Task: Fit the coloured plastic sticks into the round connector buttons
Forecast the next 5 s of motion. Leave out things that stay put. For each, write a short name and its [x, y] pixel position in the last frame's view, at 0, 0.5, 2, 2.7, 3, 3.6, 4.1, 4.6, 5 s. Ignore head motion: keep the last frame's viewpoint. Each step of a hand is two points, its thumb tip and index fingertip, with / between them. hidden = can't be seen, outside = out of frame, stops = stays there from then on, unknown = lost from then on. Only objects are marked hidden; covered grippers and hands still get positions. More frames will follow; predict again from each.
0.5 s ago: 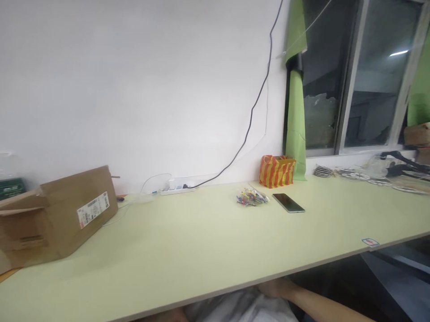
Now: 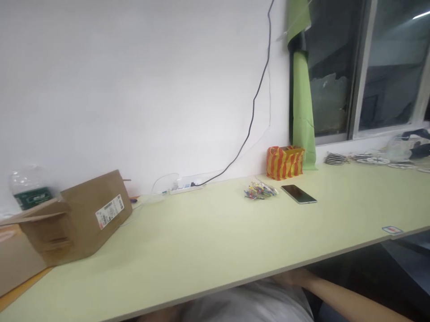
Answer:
pile of bagged coloured sticks: [260, 191] [260, 191] [260, 191] [260, 191] [260, 191] [255, 189] [247, 195] stops

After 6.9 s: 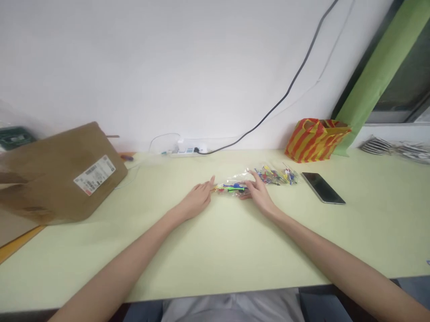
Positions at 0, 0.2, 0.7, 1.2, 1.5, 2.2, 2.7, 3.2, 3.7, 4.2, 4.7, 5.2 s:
clear plastic bag: [234, 185] [237, 185] [246, 176] [248, 172] [253, 169] [248, 167] [214, 188] [218, 193] [185, 186] hidden hidden hidden
black plastic arrow stick: hidden hidden [252, 183] [257, 182] [253, 191] [253, 191] [253, 191] [253, 191] [253, 191] stops
round black connector button: hidden hidden [253, 183] [257, 181] [253, 190] [253, 190] hidden hidden hidden [253, 192] stops
left hand: [210, 195]/[215, 177] [210, 195]/[217, 179] [211, 196]/[222, 183] [213, 197]/[226, 187] [215, 199]/[229, 187] [222, 195]/[229, 189] [223, 190]/[231, 188] [209, 179]/[213, 185] [183, 183]/[180, 174] [199, 188]/[198, 179] unknown
right hand: [245, 179]/[247, 169] [249, 177]/[250, 161] [268, 171]/[267, 154] [268, 170]/[262, 155] [271, 168]/[264, 154] [270, 165]/[283, 155] [236, 188]/[234, 182] [228, 202]/[235, 208] [238, 195]/[240, 201] [244, 189]/[240, 193] [245, 190]/[238, 188] [245, 190]/[238, 190]

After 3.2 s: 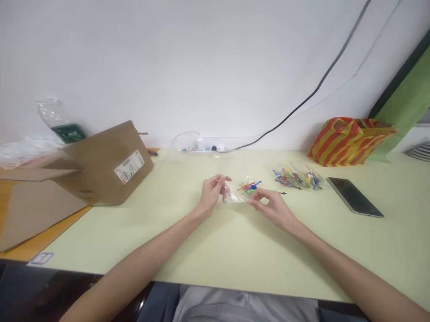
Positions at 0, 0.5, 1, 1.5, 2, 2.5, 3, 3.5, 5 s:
clear plastic bag: [236, 191] [203, 181] hidden hidden hidden hidden hidden hidden hidden
black plastic arrow stick: [275, 192] [274, 193] [273, 193] [271, 192] [270, 192] [269, 191] [268, 190] [270, 199] [258, 198]
round black connector button: hidden hidden [273, 193] [271, 193] [270, 193] [270, 192] [272, 191] hidden [255, 202]
left hand: [229, 176]/[232, 183] [202, 178]/[200, 169] [217, 184]/[215, 176] unknown
right hand: [246, 200]/[253, 207] [257, 194]/[258, 201] [263, 189]/[259, 192] [264, 190]/[256, 188] [263, 190]/[256, 190] [264, 189]/[256, 188] [266, 192]/[264, 189] [272, 199]/[273, 201] [255, 194]/[260, 199]

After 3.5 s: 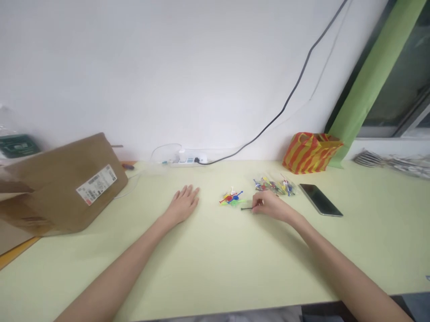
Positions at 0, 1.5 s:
black plastic arrow stick: [252, 207] [240, 208]
left hand: [197, 197]/[197, 188] [236, 221]/[236, 213]
right hand: [254, 207]/[255, 209] [237, 204]/[243, 208]

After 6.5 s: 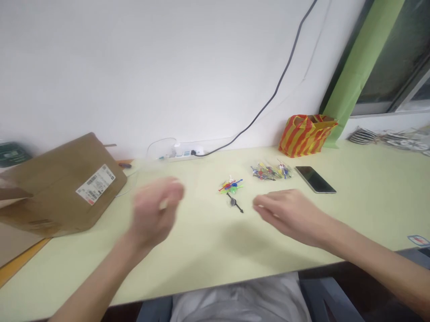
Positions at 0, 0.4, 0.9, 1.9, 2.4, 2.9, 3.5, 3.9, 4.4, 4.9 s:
bunch of coloured plastic sticks: [230, 186] [230, 186] [230, 186] [230, 186] [230, 186] [230, 186] [230, 186] [230, 186] [256, 192] [252, 200]
black plastic arrow stick: [234, 202] [238, 203] [238, 212] [237, 206] [242, 216] [243, 199] [250, 185] [249, 184] [262, 168] [258, 167]
round black connector button: [233, 202] [233, 202] [232, 210] [234, 208] [238, 215] [223, 202] [233, 214] [230, 212] stops
left hand: [187, 185]/[185, 196] [231, 208]/[233, 198] [236, 215]/[232, 210] [238, 212]/[234, 209] [241, 218]/[238, 217] [224, 202]/[222, 205] [235, 217]/[235, 216] [226, 192]/[231, 185] [264, 194]/[269, 195] [263, 188]/[266, 189]
right hand: [260, 208]/[264, 218] [240, 198]/[239, 202] [240, 209]/[236, 212] [233, 208]/[239, 206] [237, 215]/[243, 215] [241, 199]/[244, 198] [247, 182]/[250, 190] [247, 182]/[249, 189] [262, 167]/[264, 176] [257, 167]/[256, 174]

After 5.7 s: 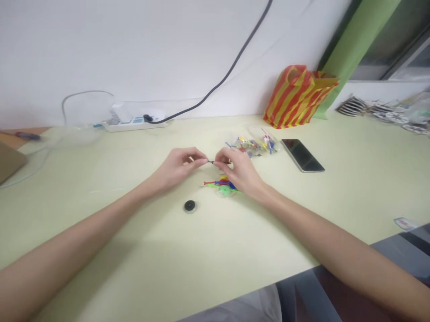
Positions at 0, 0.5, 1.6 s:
bunch of coloured plastic sticks: [222, 185] [222, 185] [226, 194]
black plastic arrow stick: [214, 162] [192, 157] [180, 164]
left hand: [207, 160]/[208, 164] [190, 160]/[188, 160] [167, 166]/[181, 163]
right hand: [217, 162]/[217, 165] [223, 163]/[214, 165] [226, 195]/[233, 195]

